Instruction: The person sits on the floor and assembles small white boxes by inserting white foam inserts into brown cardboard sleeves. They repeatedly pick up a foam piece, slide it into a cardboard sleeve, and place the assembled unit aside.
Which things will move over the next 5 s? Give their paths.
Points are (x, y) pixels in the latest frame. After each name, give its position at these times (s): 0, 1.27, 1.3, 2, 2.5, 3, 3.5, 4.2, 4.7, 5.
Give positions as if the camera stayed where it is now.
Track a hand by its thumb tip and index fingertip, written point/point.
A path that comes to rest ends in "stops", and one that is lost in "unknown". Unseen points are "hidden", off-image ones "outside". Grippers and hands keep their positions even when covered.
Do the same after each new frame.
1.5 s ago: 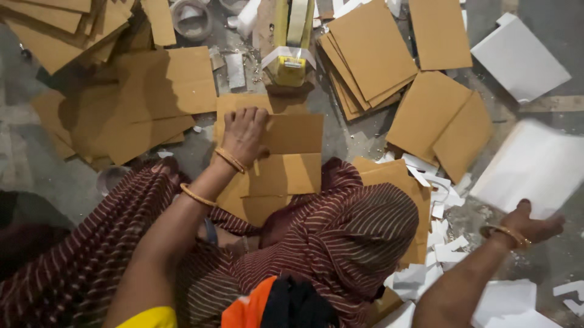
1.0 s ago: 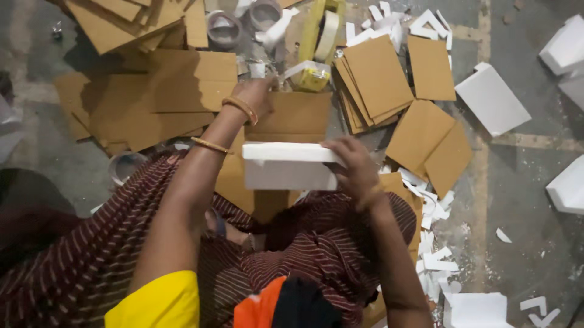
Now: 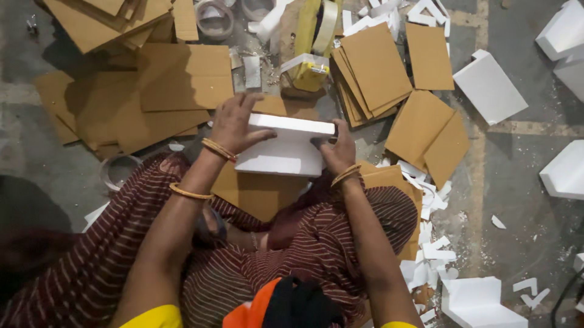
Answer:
white L-shaped foam piece: (285, 144) (295, 144) (295, 144) (292, 142) (264, 141) (259, 154) (300, 134) (296, 130) (294, 130) (288, 125)
creased brown cardboard liner: (418, 126) (424, 117) (424, 117) (427, 104) (299, 152) (294, 150) (287, 157) (285, 152) (287, 153) (282, 150)
left hand: (275, 137)/(263, 101) (294, 139)/(289, 123) (295, 140)/(289, 123) (294, 137)/(289, 120) (290, 123)/(288, 115) (278, 131)/(282, 124) (285, 136)/(297, 126) (288, 128)/(291, 121) (279, 132)/(290, 117) (258, 137)/(250, 98)
right hand: (311, 140)/(330, 120) (385, 131)/(413, 125) (384, 131)/(413, 125) (412, 133)/(424, 120) (328, 183)/(314, 167) (316, 181)/(303, 162) (312, 183)/(297, 162) (306, 165)/(311, 145) (321, 138)/(329, 115) (320, 141)/(330, 114)

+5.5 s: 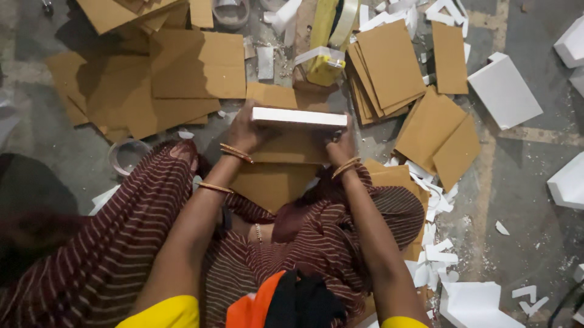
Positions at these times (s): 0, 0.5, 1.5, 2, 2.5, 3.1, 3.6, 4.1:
white L-shaped foam piece: (298, 119) (297, 118) (274, 105) (279, 102) (286, 101) (284, 100) (287, 110) (293, 123)
creased brown cardboard liner: (292, 144) (291, 143) (284, 134) (288, 133) (291, 131) (293, 131) (287, 138) (291, 150)
left hand: (281, 130)/(262, 109) (277, 130)/(260, 107) (297, 109)/(298, 96) (305, 111)/(302, 96) (306, 105)/(308, 98) (302, 113)/(308, 98) (308, 117)/(316, 104) (310, 131)/(317, 122)
right hand: (327, 140)/(341, 113) (325, 140)/(338, 115) (356, 67)/(352, 67) (329, 120)/(326, 117) (321, 125)/(321, 126) (343, 92)/(341, 86) (323, 110)/(319, 109) (341, 128)/(336, 124)

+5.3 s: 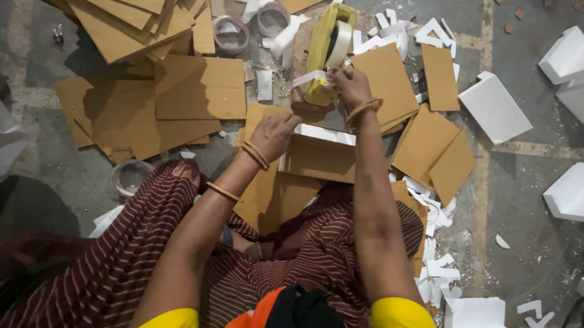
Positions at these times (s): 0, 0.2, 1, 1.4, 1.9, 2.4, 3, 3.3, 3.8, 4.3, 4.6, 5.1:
white L-shaped foam piece: (324, 137) (323, 134) (341, 137) (331, 131) (330, 140) (327, 143) (324, 142) (332, 147) (340, 129) (285, 125) stops
creased brown cardboard liner: (321, 158) (320, 158) (334, 157) (326, 157) (323, 166) (320, 171) (318, 166) (316, 170) (327, 153) (286, 152) stops
left hand: (286, 130)/(296, 124) (291, 128)/(299, 122) (308, 137)/(309, 116) (300, 130)/(306, 117) (296, 136)/(300, 124) (302, 151)/(302, 127) (290, 145)/(295, 128) (295, 150)/(297, 125) (307, 144)/(318, 123) (292, 133)/(293, 121) (290, 132)/(293, 122) (297, 129)/(296, 120)
right hand: (333, 71)/(331, 77) (334, 108)/(333, 108) (308, 150)/(306, 149) (336, 119)/(339, 111) (314, 120)/(313, 121) (311, 126)/(308, 126) (309, 112)/(310, 107) (321, 153)/(319, 131) (354, 154)/(356, 142) (351, 123)/(352, 115) (341, 72)/(333, 75) (324, 142)/(322, 139)

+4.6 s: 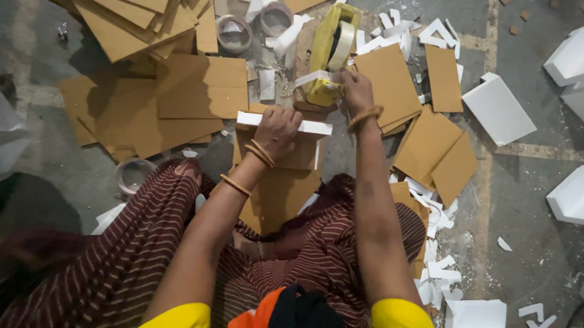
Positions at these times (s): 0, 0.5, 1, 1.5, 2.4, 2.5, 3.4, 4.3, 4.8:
white L-shaped foam piece: (285, 124) (284, 122) (291, 115) (291, 115) (296, 133) (298, 140) (326, 140) (338, 136) (341, 133)
creased brown cardboard liner: (287, 151) (287, 150) (293, 148) (293, 147) (292, 158) (291, 163) (317, 157) (318, 155) (326, 154)
left hand: (290, 131)/(294, 121) (298, 129)/(297, 120) (299, 126)/(306, 110) (298, 127)/(305, 113) (308, 137)/(315, 128) (307, 139)/(312, 133) (293, 130)/(302, 123) (310, 135)/(315, 121) (309, 135)/(312, 117)
right hand: (343, 72)/(335, 75) (325, 142)/(323, 139) (325, 140)/(322, 136) (332, 137)/(337, 127) (324, 137)/(323, 135) (325, 143)/(322, 139) (364, 147)/(360, 133) (315, 147)/(314, 143) (312, 144)/(310, 138)

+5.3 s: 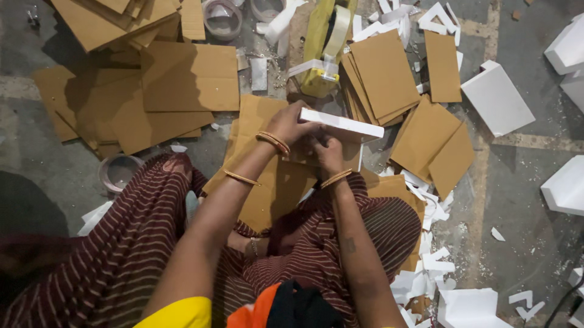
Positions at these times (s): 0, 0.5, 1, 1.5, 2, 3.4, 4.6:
white L-shaped foam piece: (339, 126) (335, 123) (329, 128) (331, 133) (328, 129) (50, 238) hidden
white L-shaped foam piece: (470, 310) (470, 310) (470, 310) (470, 310) (470, 310) (470, 310) (487, 317)
creased brown cardboard outer sleeve: (267, 185) (267, 185) (267, 185) (267, 185) (267, 185) (267, 185) (304, 179)
left hand: (320, 126)/(305, 116) (301, 129)/(303, 107) (293, 129)/(300, 106) (295, 138)/(296, 119) (306, 137)/(309, 117) (281, 164)/(285, 128) (285, 167)/(291, 134)
right hand: (310, 138)/(308, 134) (337, 116)/(337, 114) (312, 107)/(314, 103) (312, 120)/(311, 115) (315, 111)/(312, 108) (284, 149)/(292, 138) (475, 318)/outside

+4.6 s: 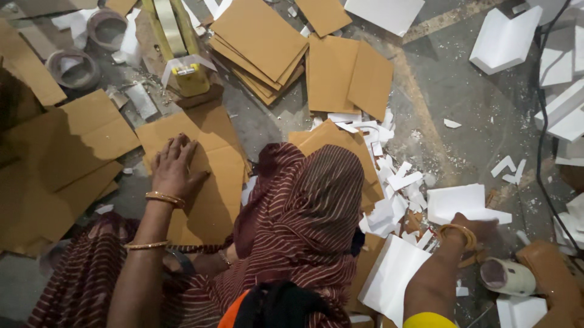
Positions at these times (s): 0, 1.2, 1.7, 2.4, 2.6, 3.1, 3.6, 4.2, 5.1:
white L-shaped foam piece: (464, 206) (219, 210) (220, 168) (223, 167) (216, 166) (211, 157) (210, 144) (212, 140) (213, 139)
creased brown cardboard outer sleeve: (206, 182) (158, 173) (159, 157) (142, 173) (109, 190) (115, 170) (111, 152) hidden hidden
left hand: (206, 174)/(194, 141) (181, 181)/(175, 174) (176, 149)/(171, 133) (179, 155)/(180, 147) (185, 165)/(174, 152) (177, 158)/(173, 149) (167, 146)/(161, 133) (184, 141)/(169, 133) (187, 140)/(169, 128)
right hand: (456, 213)/(491, 223) (243, 197)/(225, 183) (250, 164)/(235, 144) (247, 156)/(231, 135) (248, 151)/(227, 123) (227, 137)/(221, 113) (224, 117)/(223, 98) (263, 73)/(271, 58) (284, 54)/(295, 24)

